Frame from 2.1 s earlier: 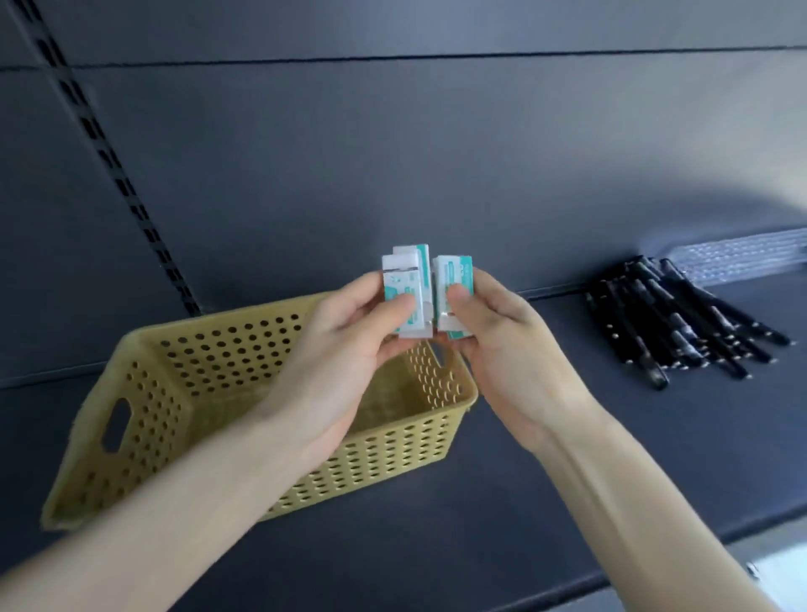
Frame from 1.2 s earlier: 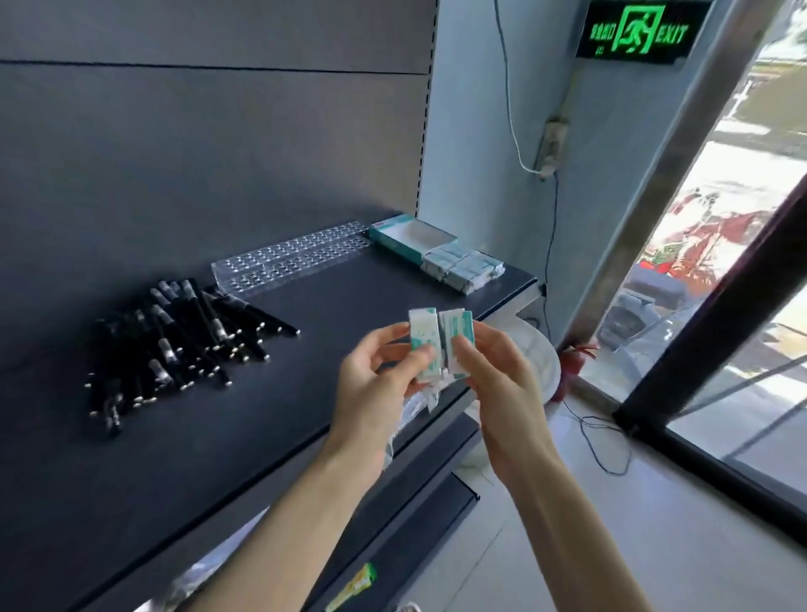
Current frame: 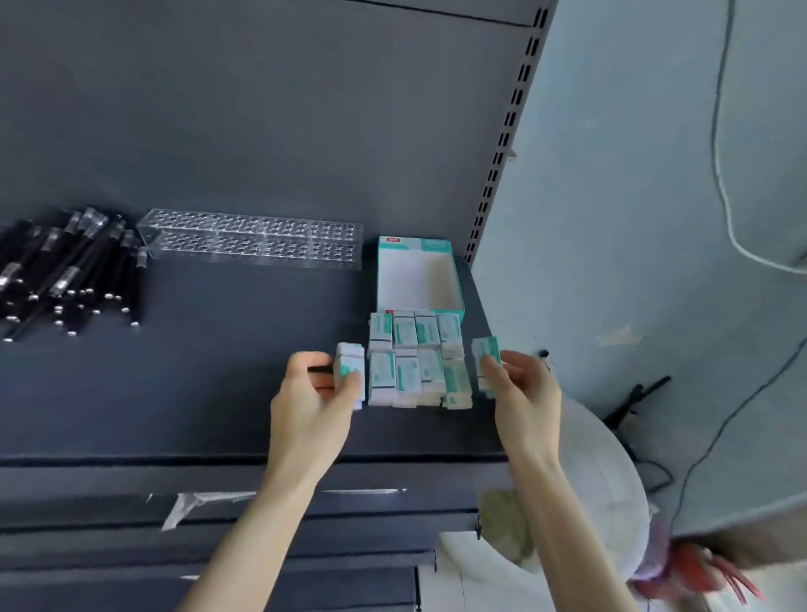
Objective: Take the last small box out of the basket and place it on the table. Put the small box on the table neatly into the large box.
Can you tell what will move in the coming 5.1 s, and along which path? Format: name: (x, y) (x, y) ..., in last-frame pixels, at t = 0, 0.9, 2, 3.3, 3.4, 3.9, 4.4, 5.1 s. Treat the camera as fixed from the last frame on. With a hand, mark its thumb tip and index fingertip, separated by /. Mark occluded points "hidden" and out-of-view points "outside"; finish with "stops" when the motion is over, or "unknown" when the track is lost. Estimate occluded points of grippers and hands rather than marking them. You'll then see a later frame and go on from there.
small white and teal box: (351, 374) (357, 370) (363, 256) (386, 254) (385, 253) (402, 256) (433, 263) (434, 264)
small white and teal box: (487, 363) (482, 368) (405, 252) hidden hidden hidden (400, 264) (400, 264)
stack of small white and teal boxes: (483, 376) (475, 385) (487, 398) stops
left hand: (355, 367)/(337, 355) (347, 367)/(351, 371) (384, 260)/(378, 265) (385, 257)/(386, 248) (388, 259)/(388, 229) (384, 254)/(376, 254) (391, 293)/(387, 250) (393, 286)/(384, 255)
right hand: (487, 355)/(494, 348) (490, 357)/(487, 359) (413, 246)/(420, 256) (395, 248)/(396, 240) (395, 243)/(397, 239) (400, 258)/(409, 251) (443, 252)/(438, 252) (434, 262)/(425, 267)

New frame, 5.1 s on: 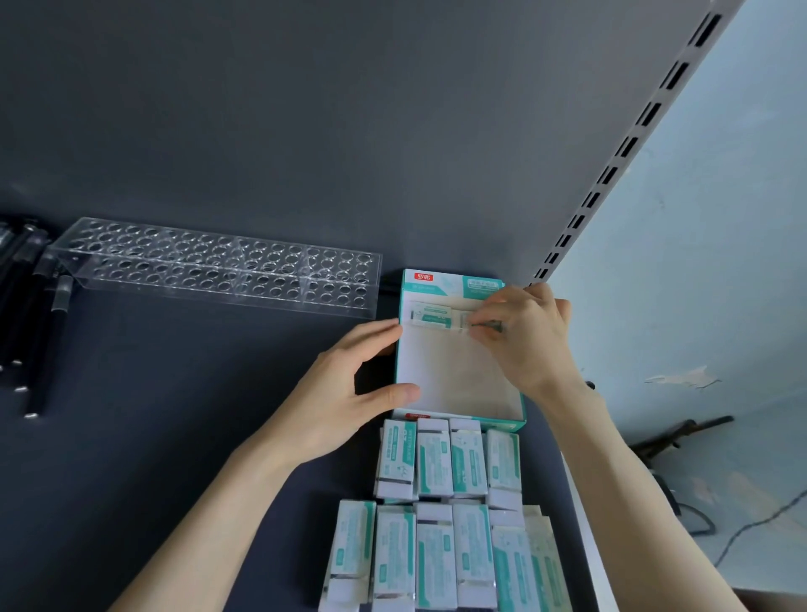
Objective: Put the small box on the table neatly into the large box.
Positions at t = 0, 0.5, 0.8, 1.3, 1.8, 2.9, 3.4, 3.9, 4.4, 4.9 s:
small white and teal box: (503, 466) (503, 466) (503, 466) (508, 470) (462, 350) (430, 333) stops
small white and teal box: (396, 458) (396, 458) (396, 458) (398, 459) (391, 353) (370, 332) (371, 330) (408, 332) (417, 339) (484, 336)
left hand: (421, 387)/(409, 314) (400, 389)/(393, 372) (416, 452)/(395, 433) (410, 446)/(398, 444) (424, 340)/(436, 350) (383, 326)/(390, 331) (372, 321)/(390, 322) (408, 335)/(400, 301) (412, 338)/(406, 320) (424, 385)/(407, 319)
right hand: (480, 317)/(466, 323) (476, 364)/(473, 356) (484, 457)/(515, 431) (494, 449)/(507, 452) (456, 347)/(473, 326) (441, 342)/(442, 333) (434, 340)/(435, 320) (433, 357)/(434, 335) (449, 339)/(451, 326) (492, 353)/(489, 334)

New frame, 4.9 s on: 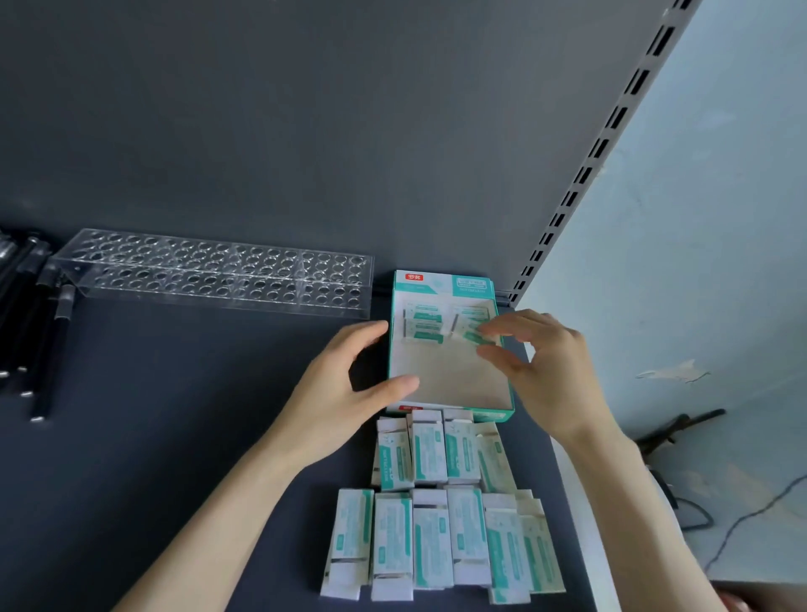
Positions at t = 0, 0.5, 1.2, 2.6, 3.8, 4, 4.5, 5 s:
small white and teal box: (494, 457) (494, 457) (494, 457) (435, 352) (421, 348) (422, 349) hidden hidden
small white and teal box: (395, 454) (395, 454) (395, 454) (372, 342) (366, 352) (365, 351) (405, 338) (438, 354)
left hand: (417, 377)/(399, 316) (416, 395)/(397, 321) (411, 406)/(398, 391) (403, 345)/(400, 361) (374, 332)/(384, 332) (372, 328)/(383, 331) (391, 336)/(394, 332) (414, 350)/(416, 340)
right hand: (481, 347)/(478, 329) (495, 345)/(485, 349) (489, 396)/(492, 412) (448, 347)/(441, 341) (434, 356)/(431, 355) (432, 356)/(429, 359) (424, 362)/(425, 337) (439, 374)/(444, 343)

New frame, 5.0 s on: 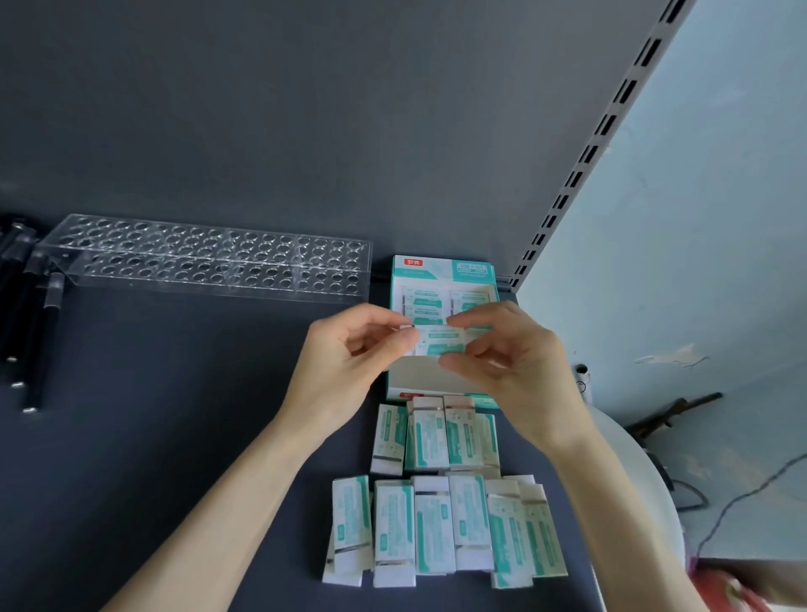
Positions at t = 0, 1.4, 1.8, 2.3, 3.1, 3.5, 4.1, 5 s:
small white and teal box: (439, 341) (476, 340) stops
small white and teal box: (463, 433) (463, 433) (461, 428) (474, 411) (428, 357) (420, 356) (418, 358) (424, 360)
small white and teal box: (429, 433) (429, 433) (429, 430) (418, 408) (362, 331) (357, 332) (370, 333) (432, 339)
left hand: (415, 336)/(416, 326) (400, 370)/(400, 336) (450, 439)/(413, 433) (416, 409)/(409, 409) (381, 322)/(385, 337) (362, 320)/(375, 334) (374, 321)/(377, 341) (409, 344)/(410, 320)
right hand: (440, 360)/(446, 329) (488, 348)/(482, 352) (453, 428)/(466, 422) (467, 410)/(475, 409) (441, 346)/(453, 347) (424, 343)/(437, 350) (419, 338)/(438, 344) (457, 325)/(445, 336)

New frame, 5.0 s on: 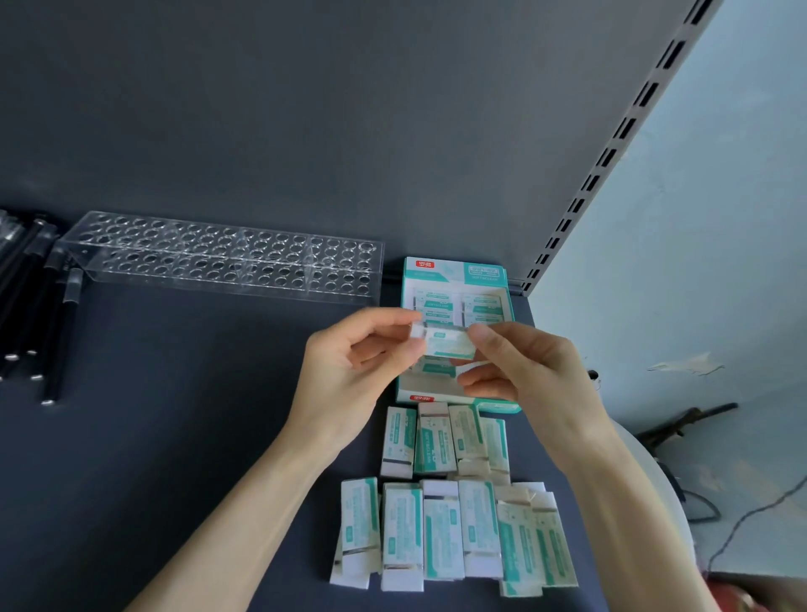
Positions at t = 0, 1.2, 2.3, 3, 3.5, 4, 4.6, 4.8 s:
small white and teal box: (444, 342) (487, 365) stops
small white and teal box: (469, 439) (469, 439) (468, 435) (465, 357) (443, 373) (430, 380) stops
small white and teal box: (435, 439) (435, 439) (402, 435) (398, 361) (362, 351) (368, 355) (434, 367) (453, 380)
left hand: (421, 346)/(422, 322) (421, 374)/(408, 322) (418, 440)/(397, 401) (435, 353)/(444, 355) (396, 342)/(398, 355) (383, 335)/(405, 340) (432, 363)/(422, 355) (445, 376)/(438, 356)
right hand: (469, 329)/(457, 339) (495, 370)/(486, 363) (457, 440)/(477, 425) (470, 378)/(471, 355) (445, 382)/(455, 357) (439, 376)/(433, 383) (461, 370)/(453, 360) (469, 381)/(480, 364)

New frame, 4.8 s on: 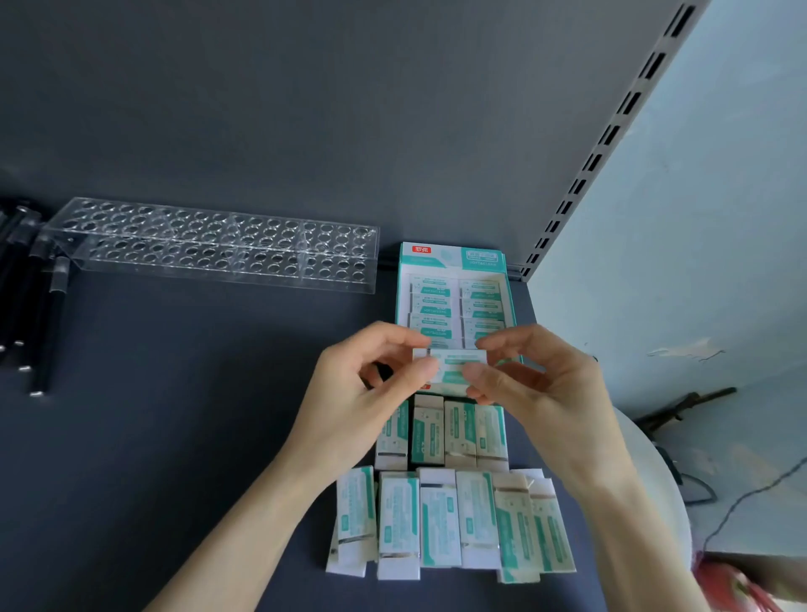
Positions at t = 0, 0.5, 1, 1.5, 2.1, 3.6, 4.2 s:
small white and teal box: (450, 367) (485, 371) stops
small white and teal box: (477, 519) (477, 519) (477, 519) (477, 519) (500, 464) (424, 280) hidden
small white and teal box: (398, 524) (398, 524) (398, 524) (398, 524) (389, 474) (389, 304) (419, 311)
left hand: (441, 364)/(434, 344) (423, 377)/(405, 313) (421, 377)/(409, 336) (431, 572)/(414, 474) (440, 491)/(428, 464) (387, 296)/(382, 285) (427, 314)/(426, 285)
right hand: (466, 368)/(478, 351) (497, 354)/(503, 349) (507, 355)/(507, 361) (448, 537)/(457, 462) (495, 466)/(500, 432) (436, 277)/(431, 271) (447, 301)/(443, 286)

